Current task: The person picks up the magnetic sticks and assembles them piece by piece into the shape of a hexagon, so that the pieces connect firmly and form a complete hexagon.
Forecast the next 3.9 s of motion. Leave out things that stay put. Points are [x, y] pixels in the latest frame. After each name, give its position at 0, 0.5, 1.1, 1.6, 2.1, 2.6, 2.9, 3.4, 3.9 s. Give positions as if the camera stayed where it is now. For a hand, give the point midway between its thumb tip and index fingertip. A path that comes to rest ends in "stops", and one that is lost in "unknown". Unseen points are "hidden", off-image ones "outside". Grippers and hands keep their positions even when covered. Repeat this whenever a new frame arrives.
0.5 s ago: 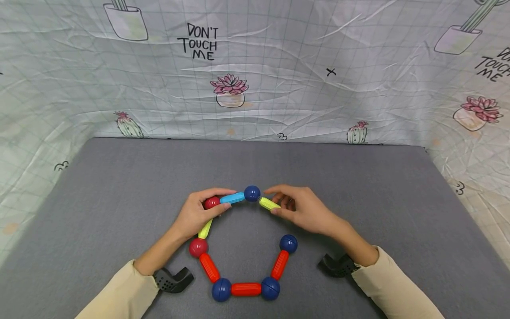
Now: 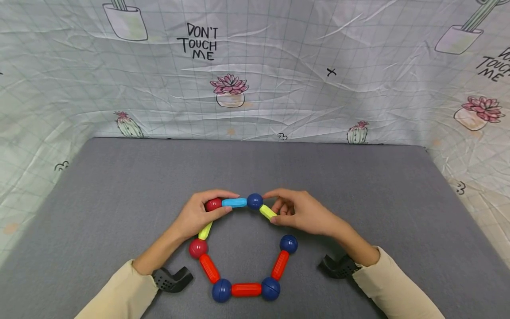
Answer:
colorful magnetic stick and ball hexagon: [243, 247] [243, 250] [243, 252] [250, 222] [256, 210] [257, 205] stops
left hand: [233, 205] [234, 208] [236, 210] [226, 194] [229, 192] [228, 199] stops
right hand: [265, 210] [264, 213] [265, 217] [274, 197] [280, 188] [279, 185] stops

